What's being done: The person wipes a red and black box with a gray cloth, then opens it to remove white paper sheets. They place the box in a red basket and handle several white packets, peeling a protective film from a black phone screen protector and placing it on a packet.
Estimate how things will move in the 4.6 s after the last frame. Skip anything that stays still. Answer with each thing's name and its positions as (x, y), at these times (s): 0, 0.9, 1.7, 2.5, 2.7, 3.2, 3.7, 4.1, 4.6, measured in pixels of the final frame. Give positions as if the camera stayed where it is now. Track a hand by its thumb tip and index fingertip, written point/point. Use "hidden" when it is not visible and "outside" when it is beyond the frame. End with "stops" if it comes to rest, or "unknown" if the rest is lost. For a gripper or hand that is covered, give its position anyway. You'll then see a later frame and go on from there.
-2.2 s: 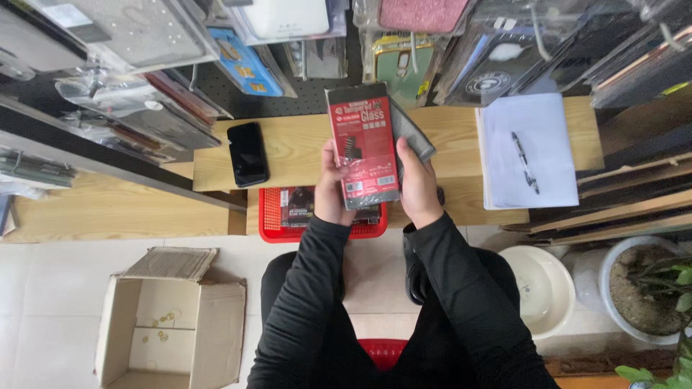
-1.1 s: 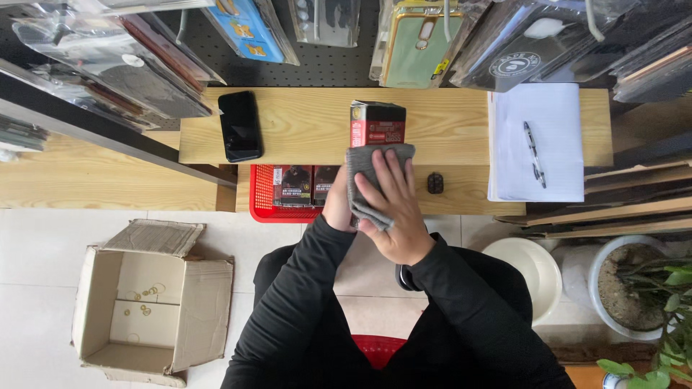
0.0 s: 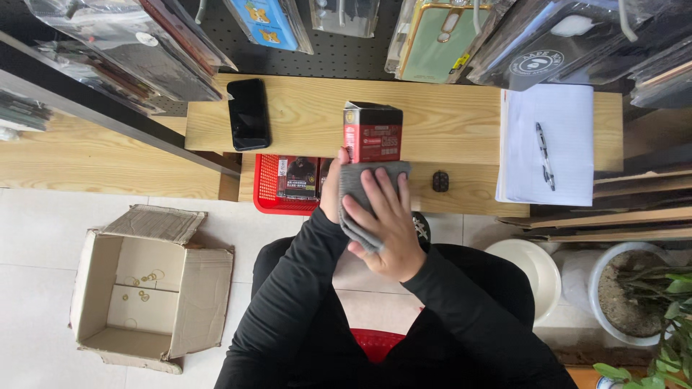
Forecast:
red and black tempered glass box: (372, 158) (378, 197) (379, 209) (383, 212) (394, 214) (398, 217) (387, 198) (395, 209) (402, 210)
gray cloth: (373, 201) (432, 169) (397, 189) (419, 195) (435, 179) (436, 179) (423, 201) (427, 193) (442, 174)
left hand: (346, 145)/(379, 141) (351, 168)/(371, 121) (370, 165)/(400, 137) (391, 203)/(399, 169) (398, 216)/(408, 174) (407, 220)/(410, 180) (403, 208)/(400, 164) (403, 216)/(403, 179) (405, 225)/(413, 181)
right hand: (348, 250)/(341, 199) (454, 175)/(438, 139) (379, 234)/(377, 179) (448, 253)/(407, 188) (463, 220)/(422, 166) (454, 205)/(420, 169) (448, 248)/(407, 192) (448, 238)/(414, 186) (460, 184)/(424, 161)

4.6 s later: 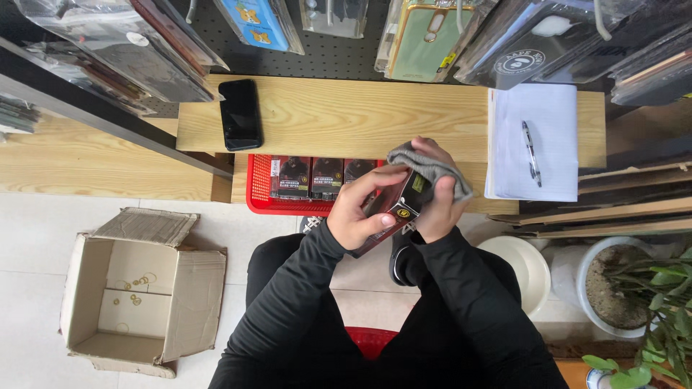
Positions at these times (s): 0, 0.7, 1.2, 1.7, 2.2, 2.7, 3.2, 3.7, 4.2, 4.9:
red and black tempered glass box: (393, 205) (388, 207) (351, 176) (358, 167) (387, 209) (339, 166) (357, 191) (356, 176) (362, 185) (327, 155)
gray cloth: (431, 170) (421, 176) (410, 167) (358, 196) (411, 149) (407, 188) (390, 190) (414, 188) (395, 189) (386, 219)
left hand: (396, 220)/(403, 177) (395, 212)/(399, 174) (321, 141)/(343, 126) (325, 139)/(345, 111) (394, 176)/(403, 147) (301, 133)/(319, 108) (335, 148)/(355, 144) (329, 141)/(342, 120) (337, 144)/(344, 122) (296, 138)/(303, 123)
right hand: (449, 179)/(414, 158) (449, 201)/(406, 162) (423, 192)/(408, 141) (338, 234)/(336, 186) (419, 159)/(413, 118) (440, 209)/(405, 161) (399, 231)/(379, 174) (447, 212)/(421, 157) (412, 225)/(385, 176) (409, 255)/(373, 200)

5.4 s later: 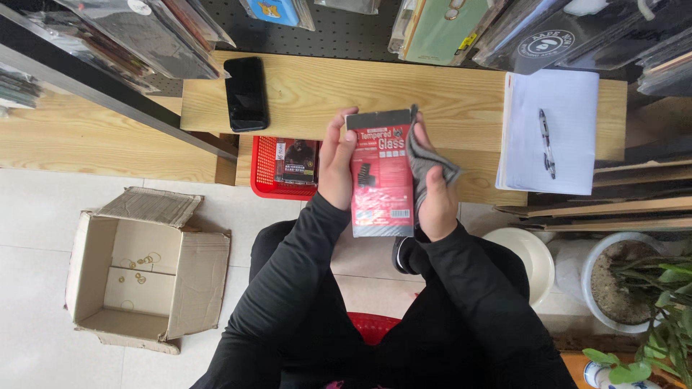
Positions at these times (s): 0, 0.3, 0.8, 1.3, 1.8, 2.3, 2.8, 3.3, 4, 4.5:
red and black tempered glass box: (382, 173) (395, 182) (371, 163) (373, 163) (382, 190) (351, 159) (388, 204) (364, 170) (362, 175) (387, 185)
gray cloth: (427, 159) (443, 141) (426, 155) (378, 180) (427, 144) (358, 208) (407, 155) (414, 178) (383, 180) (427, 139)
left hand: (353, 130)/(355, 108) (373, 145)/(369, 119) (337, 126)/(354, 98) (346, 123)/(378, 107) (386, 151)/(396, 124) (332, 118)/(335, 114) (385, 148)/(385, 130) (360, 125)/(346, 104) (355, 126)/(353, 122) (374, 152)/(361, 114)
right hand: (433, 168)/(417, 124) (448, 150)/(437, 111) (442, 168)/(419, 124) (354, 217)/(349, 166) (454, 135)/(431, 118) (372, 257)/(340, 219) (412, 189)/(391, 150) (437, 188)/(407, 154) (398, 209)/(371, 173) (431, 140)/(414, 118)

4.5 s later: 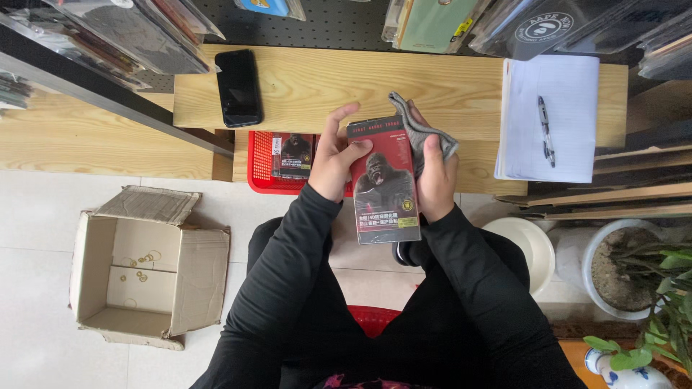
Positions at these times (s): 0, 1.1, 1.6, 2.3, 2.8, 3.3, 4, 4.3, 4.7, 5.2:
red and black tempered glass box: (384, 179) (365, 171) (383, 189) (336, 146) (378, 194) (380, 169) (384, 175) (390, 165) (367, 188) (370, 178)
gray cloth: (423, 131) (364, 173) (413, 130) (341, 186) (387, 139) (421, 150) (413, 153) (433, 146) (404, 162) (406, 171)
left hand: (370, 146)/(356, 107) (332, 117)/(365, 108) (366, 129)/(389, 118) (290, 103)/(327, 86) (366, 134)/(391, 121) (390, 194)/(372, 145) (395, 214)/(367, 104) (397, 217)/(378, 119) (388, 181)/(381, 151) (402, 197)/(386, 152)
right hand: (427, 132)/(410, 110) (346, 207)/(339, 162) (425, 124)/(412, 103) (326, 227)/(317, 183) (383, 175)/(385, 116) (450, 204)/(405, 144) (432, 190)/(400, 153) (463, 148)/(438, 142) (419, 211)/(394, 157) (421, 220)/(387, 172)

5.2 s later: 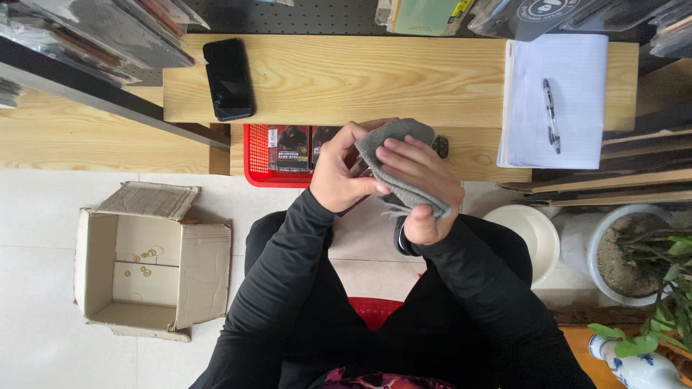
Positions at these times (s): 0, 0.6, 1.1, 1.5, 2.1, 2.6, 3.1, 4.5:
red and black tempered glass box: (364, 173) (376, 158) (373, 164) (344, 149) (350, 109) (349, 112) (324, 98) (317, 92)
gray cloth: (400, 165) (418, 153) (411, 161) (418, 134) (430, 134) (431, 133) (401, 157) (392, 167)
left hand: (397, 192)/(381, 144) (388, 199)/(379, 139) (391, 198)/(374, 146) (300, 125)/(322, 86) (337, 115)/(333, 98) (345, 132)/(334, 101) (323, 117)/(316, 91) (312, 110)/(315, 91)
right hand: (415, 218)/(381, 166) (430, 171)/(405, 126) (434, 186)/(395, 155) (455, 129)/(435, 121) (445, 142)/(438, 117) (449, 145)/(445, 119) (423, 164)/(419, 135) (425, 162)/(423, 151)

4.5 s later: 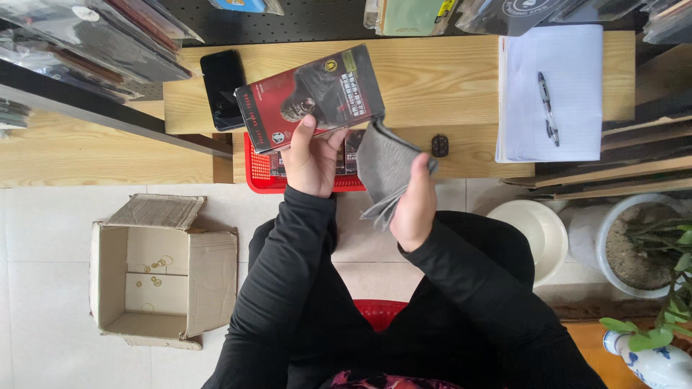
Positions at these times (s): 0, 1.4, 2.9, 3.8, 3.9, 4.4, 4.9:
red and black tempered glass box: (310, 99) (313, 134) (342, 148) (347, 154) (345, 153) (343, 153) (360, 157)
gray cloth: (389, 169) (363, 173) (462, 94) (459, 99) (458, 96) (457, 98) (455, 101)
left hand: (307, 117)/(309, 98) (270, 104)/(310, 85) (300, 99)/(337, 91) (312, 97)/(343, 101) (308, 100)/(347, 101) (308, 96)/(339, 95) (342, 123)/(351, 90)
right hand: (421, 162)/(420, 152) (354, 234)/(327, 179) (464, 99)/(473, 99) (434, 124)/(442, 105) (426, 135)/(434, 119) (438, 136)/(443, 140) (397, 121)/(399, 109)

